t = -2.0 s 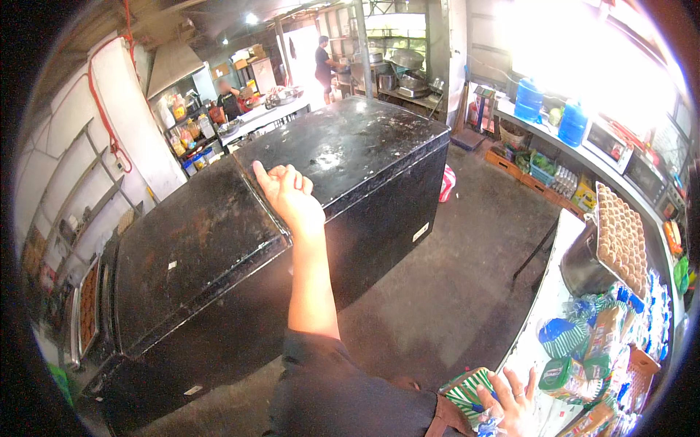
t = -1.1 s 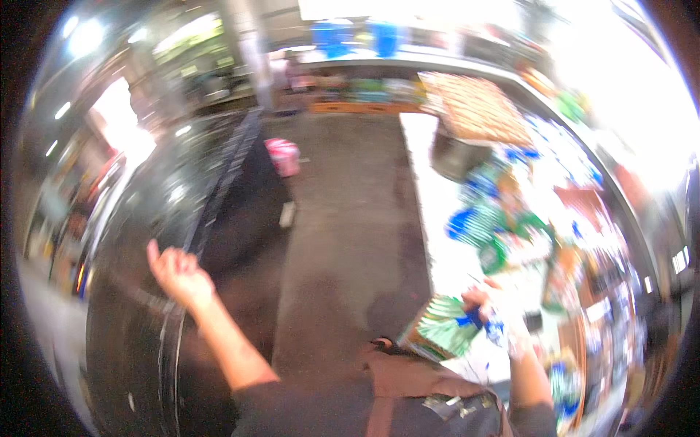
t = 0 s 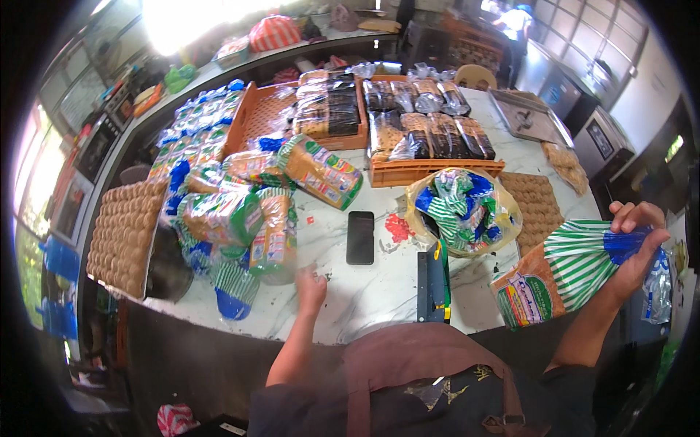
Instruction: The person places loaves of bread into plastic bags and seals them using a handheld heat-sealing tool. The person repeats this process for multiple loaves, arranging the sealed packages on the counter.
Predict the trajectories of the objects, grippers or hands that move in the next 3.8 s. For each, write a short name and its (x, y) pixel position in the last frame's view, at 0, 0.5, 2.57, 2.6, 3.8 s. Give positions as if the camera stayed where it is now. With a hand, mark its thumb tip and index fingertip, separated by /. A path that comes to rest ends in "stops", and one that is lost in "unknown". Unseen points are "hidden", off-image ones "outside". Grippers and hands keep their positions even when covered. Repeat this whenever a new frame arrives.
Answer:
bread loaf in green-striped wrapper: (558, 273) (472, 237) (380, 277) (372, 284) (459, 264)
black smartphone: (360, 237) (352, 229) (336, 230) stops
green and black bag sealer: (434, 284) (434, 284) (413, 283) (411, 282) (395, 269)
left hand: (323, 277)/(315, 265) (360, 255)/(338, 226) (318, 261)/(317, 252) (298, 263)/(298, 252) (459, 230)/(462, 213)
right hand: (663, 239)/(641, 204) (638, 195)/(587, 162) (406, 293)/(409, 264) (401, 291)/(405, 263) (464, 251)/(445, 254)

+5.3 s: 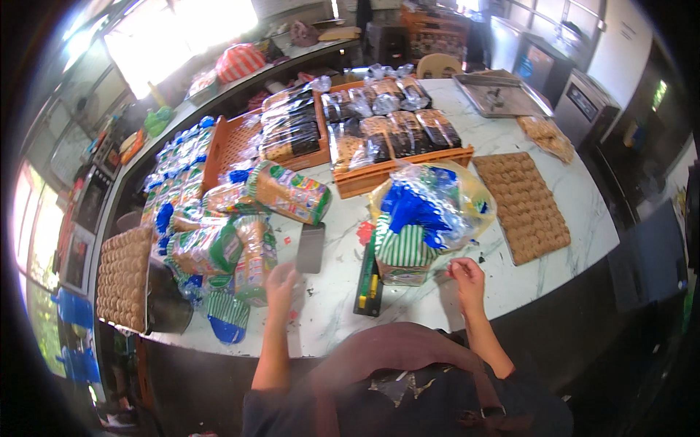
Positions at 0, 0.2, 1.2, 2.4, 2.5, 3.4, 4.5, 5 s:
black and clear plastic bread bag: hidden hidden hidden (409, 225) (409, 223) (397, 213) (314, 176) (318, 253)
yellow plastic bag of wrappers: (443, 200) (443, 200) (430, 192) (440, 200) (441, 198) (440, 194) (441, 200) (445, 204)
left hand: (294, 271)/(291, 264) (310, 267)/(307, 259) (370, 202)/(374, 199) (397, 212)/(398, 213) (399, 207)/(399, 206) (384, 210)/(385, 199) (284, 158)/(277, 150) (299, 210)/(299, 213)
right hand: (455, 265)/(451, 262) (461, 269)/(458, 266) (416, 224)/(404, 226) (424, 224)/(417, 217) (425, 223)/(418, 216) (405, 227)/(392, 198) (406, 231)/(395, 221) (441, 319)/(435, 282)

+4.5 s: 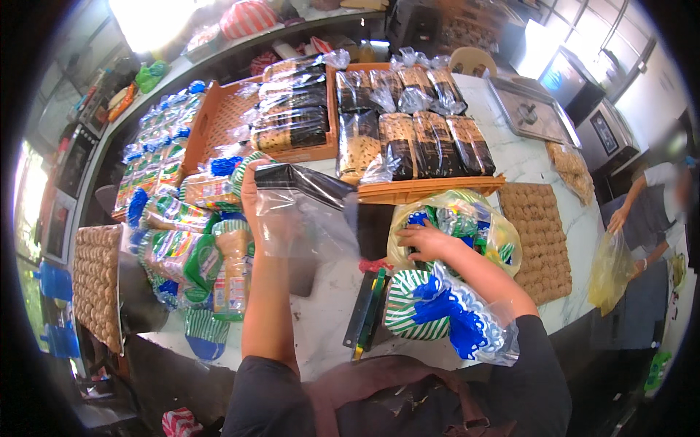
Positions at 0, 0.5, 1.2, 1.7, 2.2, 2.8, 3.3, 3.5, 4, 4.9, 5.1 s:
black and clear plastic bread bag: (319, 213) (319, 329) (451, 409) (428, 403) (422, 393) (408, 391) (414, 403) (416, 408) (416, 411) stops
green and black bag sealer: (366, 310) (366, 310) (370, 337) outside stops
yellow plastic bag of wrappers: (457, 232) (477, 263) stops
left hand: (278, 177)/(270, 161) (296, 267)/(295, 269) (362, 331)/(352, 317) (359, 323)/(360, 308) (424, 362)/(419, 359) (407, 354)/(410, 340) (416, 388)/(423, 387) (416, 386)/(420, 384) (406, 394)/(417, 398) (415, 406)/(409, 404) (409, 421)/(398, 423)
right hand: (412, 259)/(401, 245) outside (518, 393)/(514, 386) (454, 373)/(454, 370) (454, 373)/(440, 377) (441, 375)/(434, 376) (428, 384)/(429, 386) (438, 382)/(430, 386) (437, 381)/(425, 388) (433, 378)/(418, 390) (454, 364)/(438, 378)

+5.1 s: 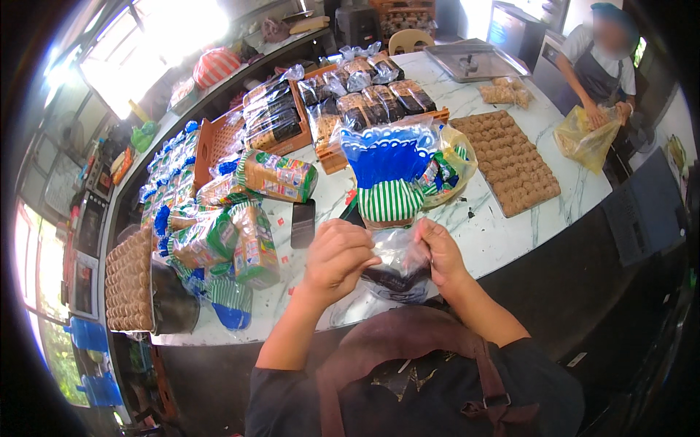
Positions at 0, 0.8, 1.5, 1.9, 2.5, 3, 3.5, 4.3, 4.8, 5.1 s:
black and clear plastic bread bag: (395, 270) (397, 284) (350, 294) (363, 289) (335, 282) (333, 270) (393, 234) (361, 249) (355, 254) (399, 294)
left hand: (384, 260)/(370, 257) (371, 243)/(369, 248) (261, 266)/(310, 274) (327, 277)/(338, 261) (336, 238)/(371, 227) (348, 212)/(374, 201) (313, 224)/(356, 203) (316, 214)/(331, 200) (273, 233)/(309, 208) (289, 249)/(336, 235)
right hand: (424, 223)/(418, 245) (402, 254)/(416, 257) (388, 292)/(389, 272) (419, 203)/(375, 219) (409, 260)/(343, 261) (375, 279)/(341, 239) (459, 180)/(436, 163) (418, 250)/(362, 241) (407, 274)/(365, 241) (469, 278)/(419, 233)

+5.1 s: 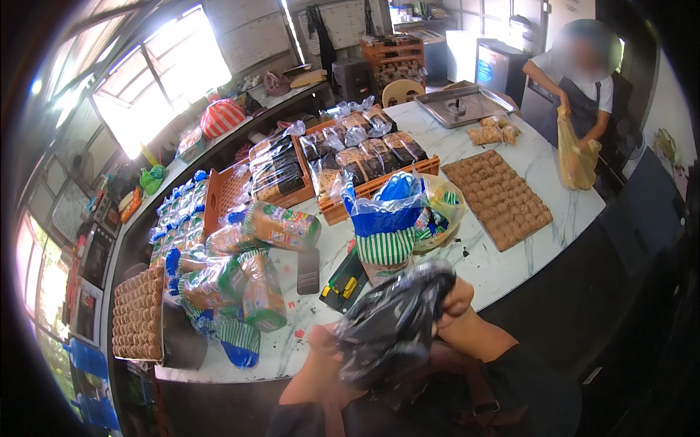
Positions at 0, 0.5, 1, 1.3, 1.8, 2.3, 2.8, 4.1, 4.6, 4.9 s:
bread loaf in green-striped wrapper: (386, 246) (386, 246) (386, 246) (386, 246) (386, 246) (386, 246) hidden (407, 277) (405, 274) (408, 280)
black and clear plastic bread bag: (394, 322) (365, 349) (368, 345) (391, 318) (412, 273) (402, 290) (402, 244) (422, 269) (422, 264) (422, 273)
left hand: (296, 288)/(338, 277) (277, 289)/(301, 287) (274, 272)/(285, 285) (348, 287)/(342, 282) (374, 233)/(380, 223) (357, 267)/(358, 264) (360, 227)/(362, 226) (378, 262)/(385, 269) (368, 287)/(381, 284) (378, 284)/(383, 285)
right hand: (452, 301)/(406, 267) (431, 362)/(382, 370) (386, 334)/(384, 340) (446, 267)/(431, 270) (407, 224)/(399, 226) (420, 260)/(421, 256) (414, 211)/(401, 215) (428, 244)/(418, 244) (443, 265)/(433, 265) (439, 263)/(427, 265)

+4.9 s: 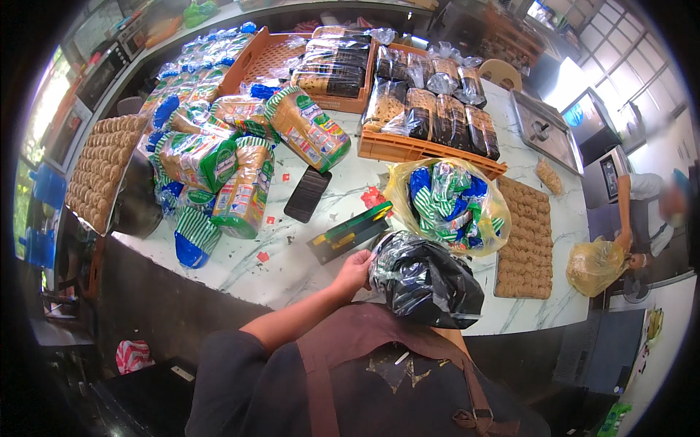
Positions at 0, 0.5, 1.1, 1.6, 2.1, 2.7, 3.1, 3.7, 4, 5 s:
black and clear plastic bread bag: (427, 280) (445, 271) (436, 280) (428, 263) (420, 269) (425, 282) (406, 268) (406, 270) (409, 284) (418, 280)
left hand: (376, 259)/(380, 262) (386, 278)/(396, 277) (386, 276)/(377, 273) (380, 242)/(385, 242) (374, 264)/(368, 261) (380, 290)/(369, 255) (405, 307)/(394, 262) (393, 313)/(398, 279) (394, 305)/(405, 275) (403, 288)/(412, 256)
right hand: (450, 283)/(437, 275) (455, 286)/(443, 275) (445, 281)/(432, 273) (447, 246)/(437, 234) (424, 266)/(422, 256) (425, 296)/(429, 268) (396, 302)/(399, 269) (406, 304)/(409, 274) (398, 305)/(398, 276) (401, 300)/(399, 274)

